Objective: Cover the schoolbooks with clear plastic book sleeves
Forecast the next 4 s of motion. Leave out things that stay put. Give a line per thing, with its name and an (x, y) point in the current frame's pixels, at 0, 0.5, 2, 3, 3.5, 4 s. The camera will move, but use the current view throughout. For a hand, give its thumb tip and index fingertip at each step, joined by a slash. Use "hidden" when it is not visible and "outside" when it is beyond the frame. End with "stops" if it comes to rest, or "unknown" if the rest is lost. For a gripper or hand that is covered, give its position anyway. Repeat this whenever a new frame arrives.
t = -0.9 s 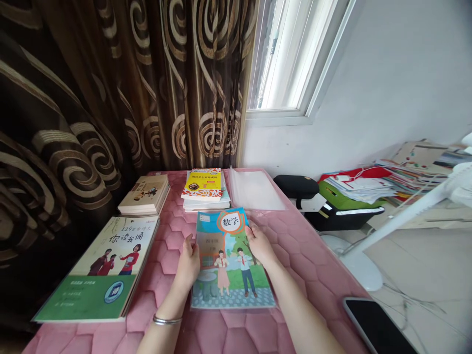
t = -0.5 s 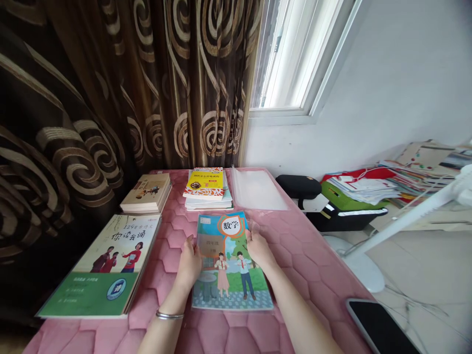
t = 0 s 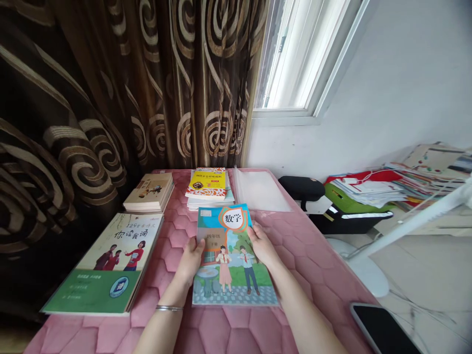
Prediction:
left hand: (203, 239)/(205, 241) (195, 244)/(197, 233) (191, 250)/(191, 238) (214, 225)/(209, 213) (232, 282)/(231, 257) (220, 289)/(223, 262)
right hand: (247, 227)/(243, 227) (247, 230)/(243, 234) (243, 232)/(244, 234) (243, 234)/(240, 228) (243, 235)/(241, 229) (226, 254)/(226, 240)

